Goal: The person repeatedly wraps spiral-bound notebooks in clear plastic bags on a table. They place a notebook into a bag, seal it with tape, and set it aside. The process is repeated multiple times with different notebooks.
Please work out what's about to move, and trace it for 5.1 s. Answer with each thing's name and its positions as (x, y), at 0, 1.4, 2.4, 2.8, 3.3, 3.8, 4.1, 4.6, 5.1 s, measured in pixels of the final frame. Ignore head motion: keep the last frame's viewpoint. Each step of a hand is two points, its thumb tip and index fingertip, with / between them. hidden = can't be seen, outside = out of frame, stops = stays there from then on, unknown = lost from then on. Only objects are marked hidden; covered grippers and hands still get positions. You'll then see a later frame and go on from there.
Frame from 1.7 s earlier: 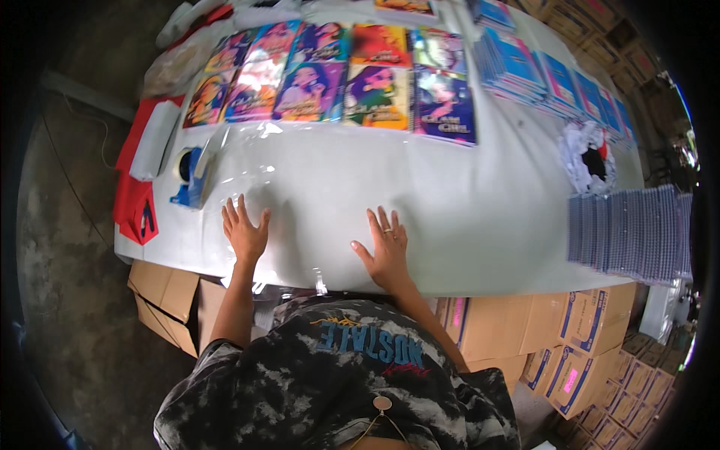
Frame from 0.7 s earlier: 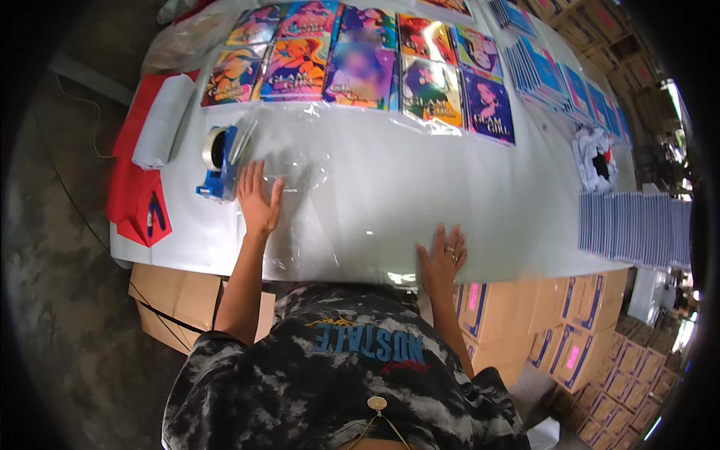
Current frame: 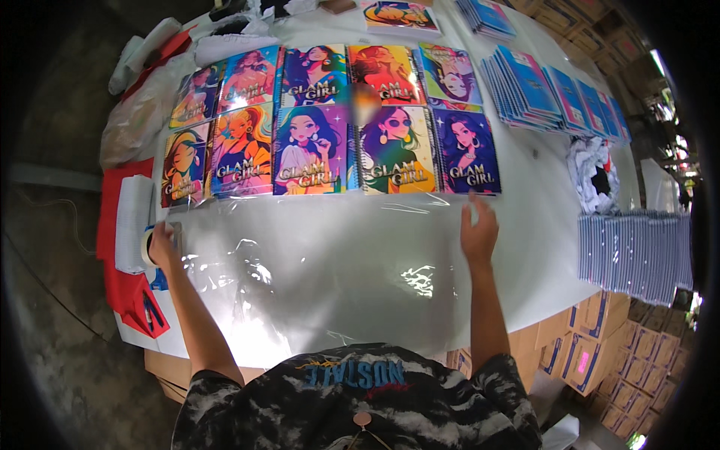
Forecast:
clear plastic sheet: (315, 270) (345, 282) (302, 316) (315, 292) (332, 286) (343, 281) (356, 282) stops
left hand: (156, 224)/(161, 218) (268, 290)/(256, 279) (363, 350)/(360, 326) (343, 315)/(315, 277) (257, 311)/(224, 304) (270, 294)/(258, 286) (269, 294)/(267, 289) (269, 288)/(267, 283) (256, 278)/(253, 274)
right hand: (465, 207)/(471, 197) (431, 280)/(464, 269) (377, 310)/(365, 299) (398, 271)/(390, 265) (425, 281)/(456, 263) (433, 272)/(440, 265) (460, 276)/(470, 273) (447, 278)/(457, 277) (447, 279)/(452, 277)

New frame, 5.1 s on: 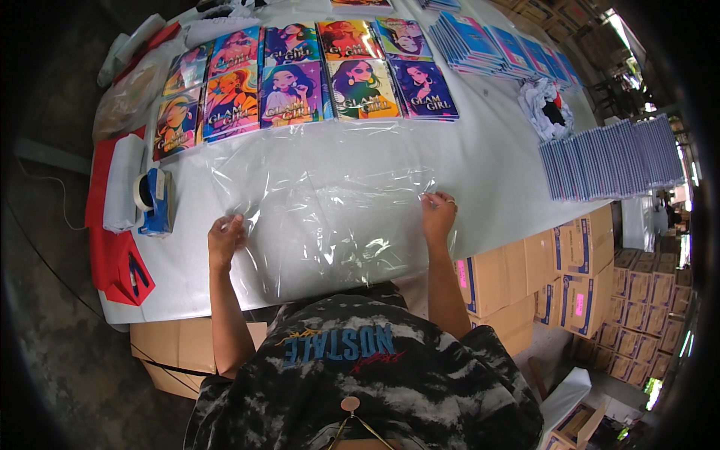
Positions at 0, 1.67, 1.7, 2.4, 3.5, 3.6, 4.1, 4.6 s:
clear plastic sheet: (335, 208) (322, 208) (320, 208) (310, 211) (368, 187) (408, 181) (543, 78) (421, 67)
left hand: (240, 216)/(237, 220) (224, 216)/(225, 216) (223, 216)/(225, 216) (215, 221)/(220, 224) (211, 220)/(216, 221) (209, 223)/(214, 223) (325, 229)/(302, 197) (259, 104)/(209, 83)
right hand: (423, 198)/(427, 196) (412, 187)/(417, 173) (414, 186)/(419, 171) (418, 172)/(412, 175) (500, 124)/(499, 125) (535, 114)/(533, 115) (650, 114)/(645, 90) (670, 178)/(652, 115)

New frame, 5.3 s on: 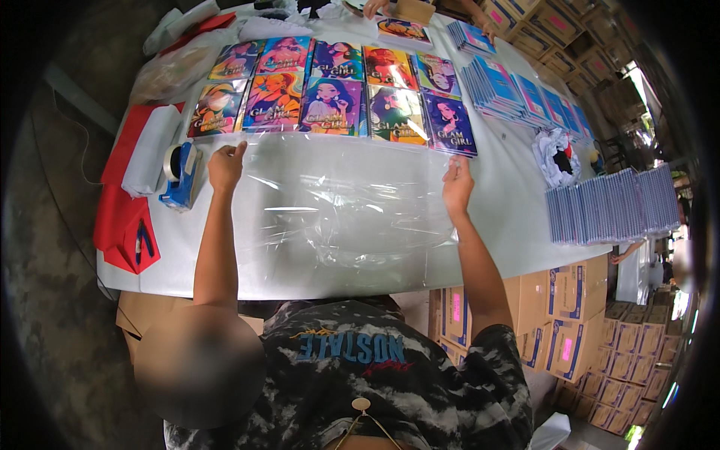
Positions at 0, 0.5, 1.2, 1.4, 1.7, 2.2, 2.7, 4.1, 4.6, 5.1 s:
clear plastic sheet: (347, 208) (338, 217) (337, 213) (337, 215) (337, 210) (315, 212) stops
brown cardboard box: (141, 321) (141, 321) (141, 321) (141, 321) (141, 321) (141, 321) (178, 334) (242, 406) (236, 281) (293, 41)
left hand: (244, 144)/(236, 154) (336, 243)/(322, 201) (334, 260)/(313, 221) (288, 251)/(258, 228) (287, 257)/(257, 237) (238, 298)/(207, 299) (240, 345)/(202, 342) (187, 433)/(175, 434) unknown
right hand: (452, 161)/(452, 160) (433, 168)/(439, 161) (354, 262)/(370, 227) (374, 271)/(390, 241) (382, 272)/(393, 247) (398, 267)/(405, 243) (404, 258)/(411, 235) (497, 237)/(506, 222) (493, 251)/(501, 239) (472, 258)/(491, 185)

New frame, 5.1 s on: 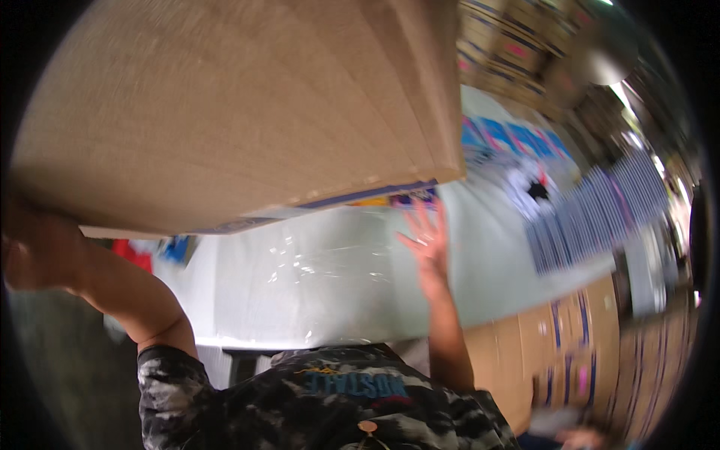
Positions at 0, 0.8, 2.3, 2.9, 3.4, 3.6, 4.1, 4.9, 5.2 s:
brown cardboard box: (248, 112) (589, 365) (550, 283) stops
light purple Glam Girl notebook: (304, 177) (304, 177) (304, 177) (310, 177) (252, 139) (249, 214) (310, 295) hidden hidden
dark violet Glam Girl notebook: (413, 177) (413, 177) (413, 177) (416, 171) (396, 143) (320, 214) (304, 191) stops
orange blonde Glam Girl notebook: (256, 176) (256, 176) (256, 176) (256, 176) (256, 176) (256, 176) (254, 188) (299, 296) (306, 295)
yellow sunglasses Glam Girl notebook: (361, 176) (361, 176) (361, 176) (361, 176) (361, 176) (361, 176) (363, 180) (329, 250) (329, 250)
right hand: (428, 258)/(437, 199) (507, 413)/(523, 379) (528, 343)/(523, 341) (401, 191)/(413, 175) (427, 154)/(421, 160) (353, 250)/(354, 248) (339, 188)/(362, 173) (344, 260)/(339, 237) (330, 260)/(334, 236)

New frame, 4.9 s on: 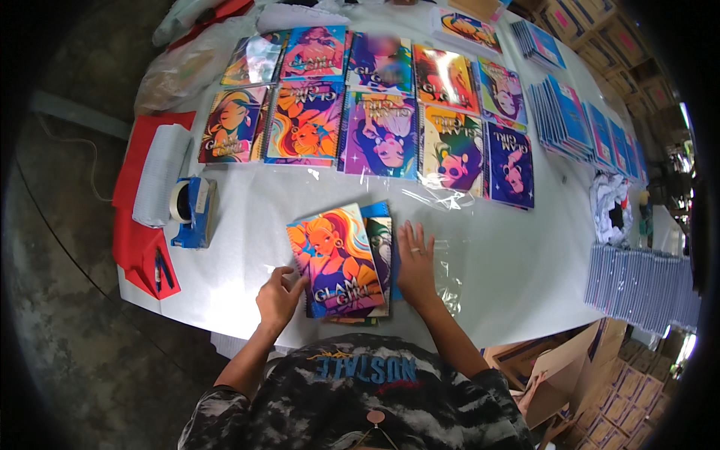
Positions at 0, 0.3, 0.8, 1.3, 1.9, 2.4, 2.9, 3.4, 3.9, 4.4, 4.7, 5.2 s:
dark red-orange Glam Girl notebook: (234, 125) (236, 125) (223, 171) (344, 268) (344, 268) (344, 268) (344, 268) (344, 268) hidden hidden hidden hidden
navy and pink Glam Girl notebook: (254, 60) (254, 60) (254, 60) (264, 49) (304, 38) (264, 32) (342, 276) (277, 296) (227, 325) (298, 260) stops
blue and pink Glam Girl notebook: (314, 53) (314, 53) (314, 53) (314, 53) (321, 35) (197, 26) (304, 262) (332, 267) (332, 267) hidden hidden hidden
teal and navy Glam Girl notebook: (379, 63) (379, 63) (379, 63) (379, 63) (379, 63) (379, 63) (372, 62) (383, 39) (338, 309) hidden hidden hidden
red and yellow Glam Girl notebook: (446, 78) (446, 78) (446, 78) (458, 78) (398, 34) (402, 57) (410, 56) (412, 16) (359, 250) (345, 294) (346, 290) (344, 286)
lime green Glam Girl notebook with blue-pink back: (502, 91) (502, 91) (502, 91) (502, 91) (502, 91) (502, 91) (502, 91) (502, 91) (502, 91) (502, 91) (502, 94) (462, 169)
left hand: (303, 272)/(290, 267) (238, 129)/(209, 121) (229, 143)/(238, 131) (294, 81)/(278, 64) (287, 58)/(275, 60) (233, 74)/(225, 78) (312, 304)/(298, 300) (244, 326)/(245, 321) (248, 313)/(255, 310) (331, 291)/(306, 261) (349, 295)/(322, 262) (292, 277)/(276, 252)
right hand: (399, 259)/(401, 230) (383, 261)/(395, 230) (473, 220)/(490, 196) (432, 86)/(454, 79) (378, 57)/(386, 44) (351, 83)/(380, 69) (357, 77)/(384, 66) (401, 53)/(393, 48) (409, 225)/(398, 228) (391, 284)/(390, 288) (524, 117)/(536, 120) (428, 244)/(434, 223)

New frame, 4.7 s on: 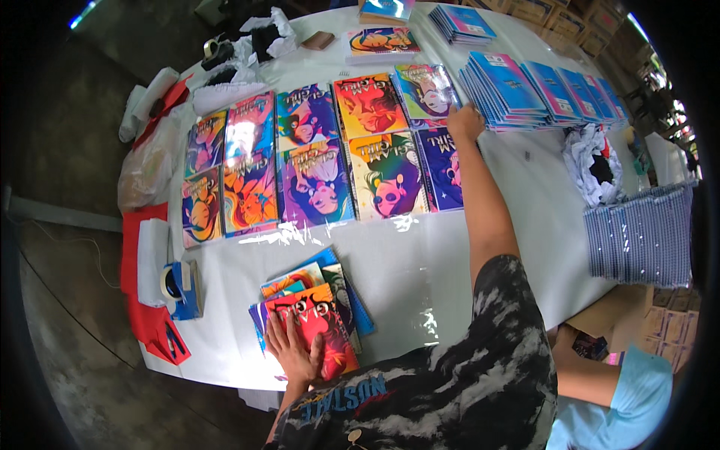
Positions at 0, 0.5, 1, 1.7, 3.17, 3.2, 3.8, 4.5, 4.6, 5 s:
clear plastic sheet: (343, 292) (343, 292) (343, 292) (343, 292) (343, 292) (343, 292) (333, 293) (335, 298) (331, 299) (327, 295)
red and yellow Glam Girl notebook: (312, 334) (312, 332) (330, 332) hidden hidden hidden hidden hidden hidden hidden
lime green Glam Girl notebook with blue-pink back: (426, 92) (366, 202) (310, 344) (308, 374) (331, 333) (324, 331) (308, 307) stops
left hand: (320, 337)/(288, 314) (263, 331)/(251, 313) (297, 328)/(260, 311) (295, 398)/(255, 331) (319, 361)/(307, 336) (315, 362)/(303, 337) (250, 312)/(236, 309) (248, 313)/(251, 306) (235, 307)/(236, 302) (226, 307)/(219, 303)
right hand: (454, 107)/(469, 103) (350, 283)/(340, 265) (337, 302)/(362, 283) (336, 398)/(357, 341) (341, 354)/(354, 328) (337, 353)/(350, 328) (412, 308)/(424, 302) (416, 304)/(416, 303) (416, 300)/(415, 300) (421, 291)/(427, 289)

